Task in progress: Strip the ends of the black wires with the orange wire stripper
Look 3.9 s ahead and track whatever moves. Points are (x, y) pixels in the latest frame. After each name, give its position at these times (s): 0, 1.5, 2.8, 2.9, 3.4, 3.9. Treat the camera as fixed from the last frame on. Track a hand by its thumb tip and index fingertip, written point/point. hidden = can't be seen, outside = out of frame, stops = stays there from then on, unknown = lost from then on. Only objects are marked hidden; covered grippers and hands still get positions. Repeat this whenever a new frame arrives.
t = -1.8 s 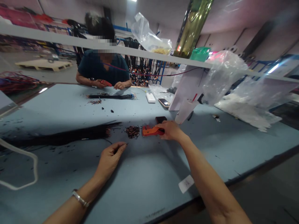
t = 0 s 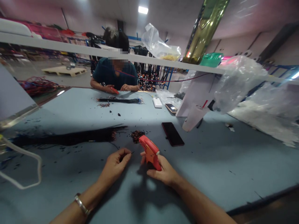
orange wire stripper: (151, 154) (145, 160) (144, 161) (148, 156) (149, 155) (147, 155)
single thin black wire: (118, 149) (114, 147) (115, 148) (115, 148) (113, 153) (113, 153)
left hand: (131, 154)/(131, 159) (129, 150)/(129, 153) (131, 153)/(131, 158) (130, 152)/(130, 156) (128, 154)/(129, 155) (131, 157)/(130, 162)
right hand: (148, 174)/(142, 156) (158, 168)/(149, 153) (154, 169)/(147, 154) (153, 170)/(147, 156) (152, 177)/(142, 167) (149, 174)/(140, 165)

